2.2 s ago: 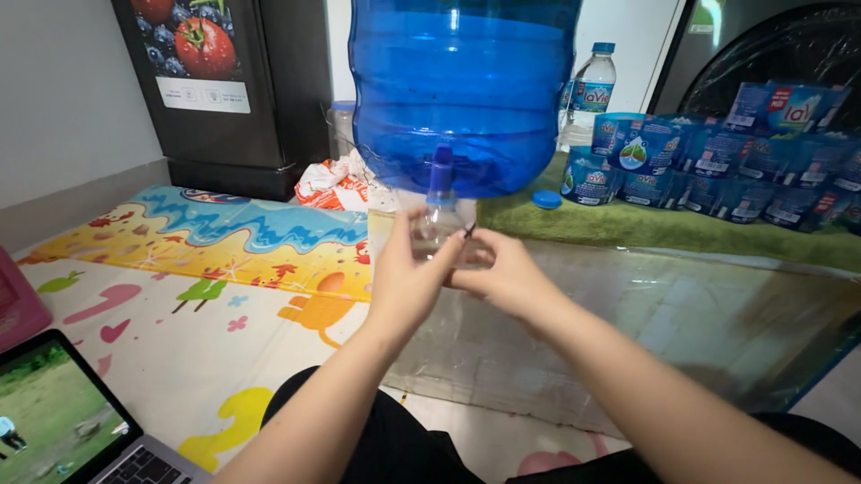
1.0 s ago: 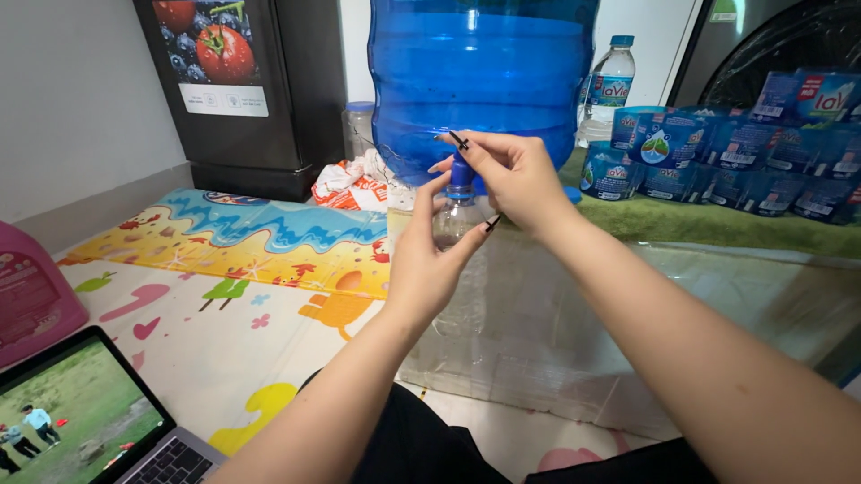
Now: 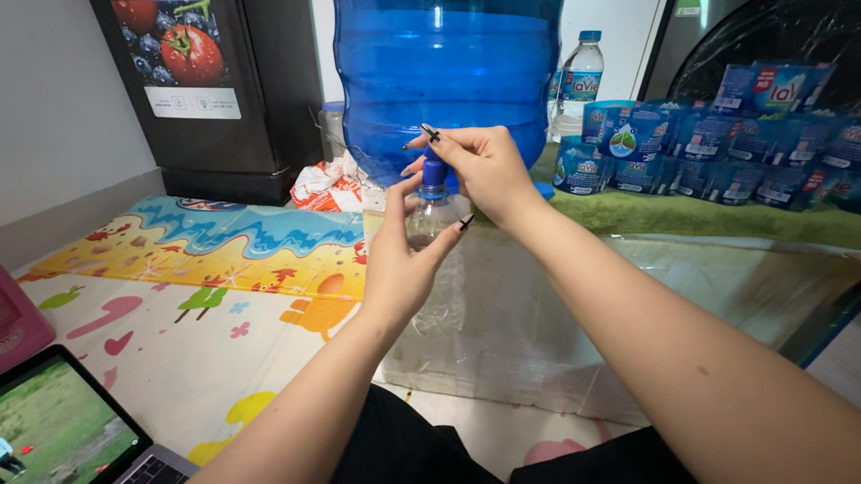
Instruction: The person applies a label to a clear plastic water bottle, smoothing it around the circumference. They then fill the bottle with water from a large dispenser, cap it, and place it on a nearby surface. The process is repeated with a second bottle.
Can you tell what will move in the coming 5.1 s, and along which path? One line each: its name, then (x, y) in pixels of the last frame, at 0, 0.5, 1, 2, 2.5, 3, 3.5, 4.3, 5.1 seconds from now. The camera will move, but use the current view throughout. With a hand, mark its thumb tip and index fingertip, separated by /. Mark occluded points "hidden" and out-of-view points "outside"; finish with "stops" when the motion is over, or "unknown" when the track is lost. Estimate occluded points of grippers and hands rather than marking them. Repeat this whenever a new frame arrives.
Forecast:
left hand: (459, 225)/(421, 173) (462, 223)/(422, 173) (466, 224)/(424, 172) (465, 231)/(421, 199) stops

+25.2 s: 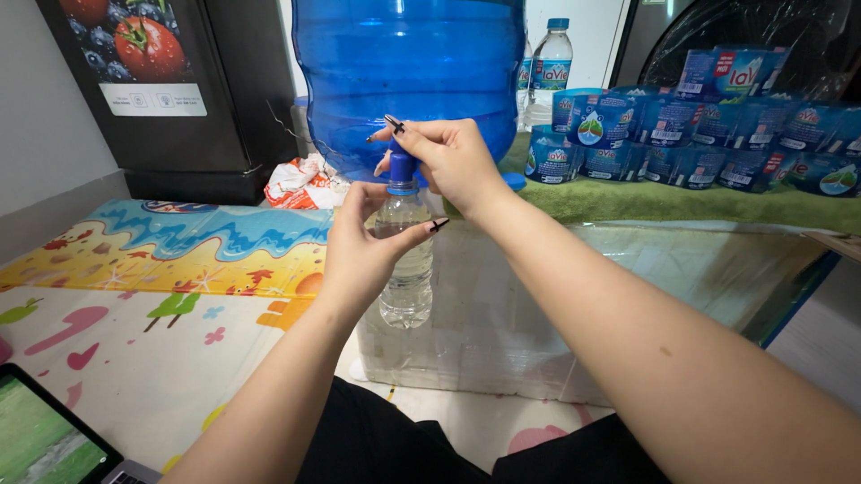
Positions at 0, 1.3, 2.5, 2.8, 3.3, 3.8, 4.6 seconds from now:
clear plastic water bottle: (405, 258) (426, 275) (491, 238) (506, 239) (522, 245) (523, 246) (533, 217)
blue bottle cap: (514, 180) (508, 183) (497, 135) (519, 135) (542, 133) (544, 134) (544, 115)
left hand: (431, 224)/(391, 192) (451, 253)/(411, 215) (521, 207)/(474, 155) (537, 211)/(497, 158) (536, 217)/(527, 158) (528, 211)/(539, 170) (570, 184)/(530, 139)
right hand: (393, 128)/(376, 132) (506, 191)/(507, 173) (498, 133)/(503, 118) (522, 128)/(512, 114) (557, 125)/(527, 111) (574, 139)/(532, 119) (555, 121)/(546, 99)

